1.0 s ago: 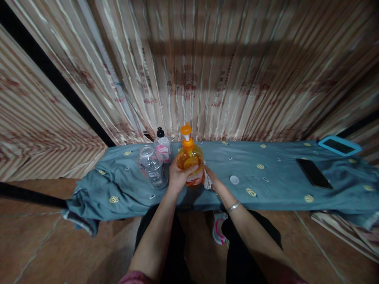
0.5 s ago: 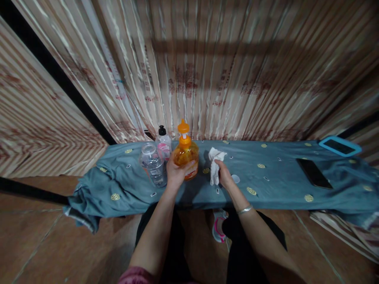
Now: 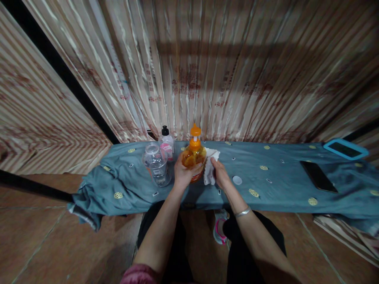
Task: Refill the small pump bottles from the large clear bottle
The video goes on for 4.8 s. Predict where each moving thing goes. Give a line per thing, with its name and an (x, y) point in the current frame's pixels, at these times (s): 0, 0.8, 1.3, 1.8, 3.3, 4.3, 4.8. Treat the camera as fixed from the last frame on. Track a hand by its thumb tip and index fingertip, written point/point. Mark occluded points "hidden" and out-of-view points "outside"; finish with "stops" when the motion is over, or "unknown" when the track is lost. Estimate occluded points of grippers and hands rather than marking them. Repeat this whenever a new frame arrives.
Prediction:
orange pump bottle: (194, 155) (208, 159) (208, 156) (209, 154) (195, 154) (199, 156) (204, 154)
white tissue: (210, 166) (220, 155) (221, 151) (221, 148) (210, 166) (199, 183) (204, 177)
left hand: (200, 164)/(190, 153) (207, 176)/(199, 158) (206, 172)/(200, 154) (216, 168)/(208, 155) (202, 158)/(190, 150) (206, 165)/(195, 155) (208, 162)/(198, 150)

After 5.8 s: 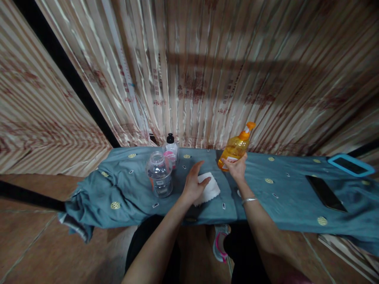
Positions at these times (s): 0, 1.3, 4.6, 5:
left hand: (209, 177)/(206, 163) (199, 186)/(198, 171) (196, 187)/(184, 166) (197, 186)/(186, 166)

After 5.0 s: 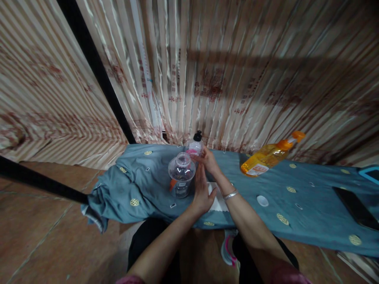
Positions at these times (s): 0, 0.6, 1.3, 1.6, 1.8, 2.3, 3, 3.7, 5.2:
small clear bottle with pink label: (195, 150) (220, 179) (218, 178) (219, 179) stops
black bottle cap: (198, 136) (230, 166) (228, 164) (230, 164) (231, 165) (230, 165) (230, 166) (231, 168) (251, 191)
left hand: (216, 189)/(204, 166) (224, 193)/(207, 165) (222, 192)/(208, 166) (222, 192)/(210, 166) (222, 192)/(211, 166) (220, 192)/(211, 165) (221, 194)/(211, 166) stops
right hand: (193, 149)/(193, 144) (218, 184)/(219, 177) (219, 166)/(217, 162) (220, 167)/(217, 163) (221, 168)/(217, 163) (222, 169)/(216, 165) (227, 169)/(224, 165) (227, 173)/(224, 165) (244, 190)/(246, 186)

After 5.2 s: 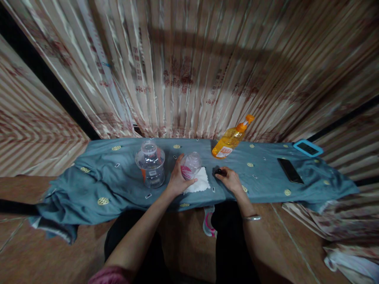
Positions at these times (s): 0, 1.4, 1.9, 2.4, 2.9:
large clear bottle with silver-orange label: (151, 164) (151, 164) (151, 165) (155, 182) (218, 208)
left hand: (195, 179)/(184, 156) (184, 205)/(169, 182) (161, 173)/(135, 156) (169, 195)/(154, 180) (232, 242)/(219, 203)
right hand: (215, 172)/(216, 169) (213, 206)/(214, 198) (197, 222)/(196, 214) (193, 226)/(188, 216) (244, 233)/(219, 218)

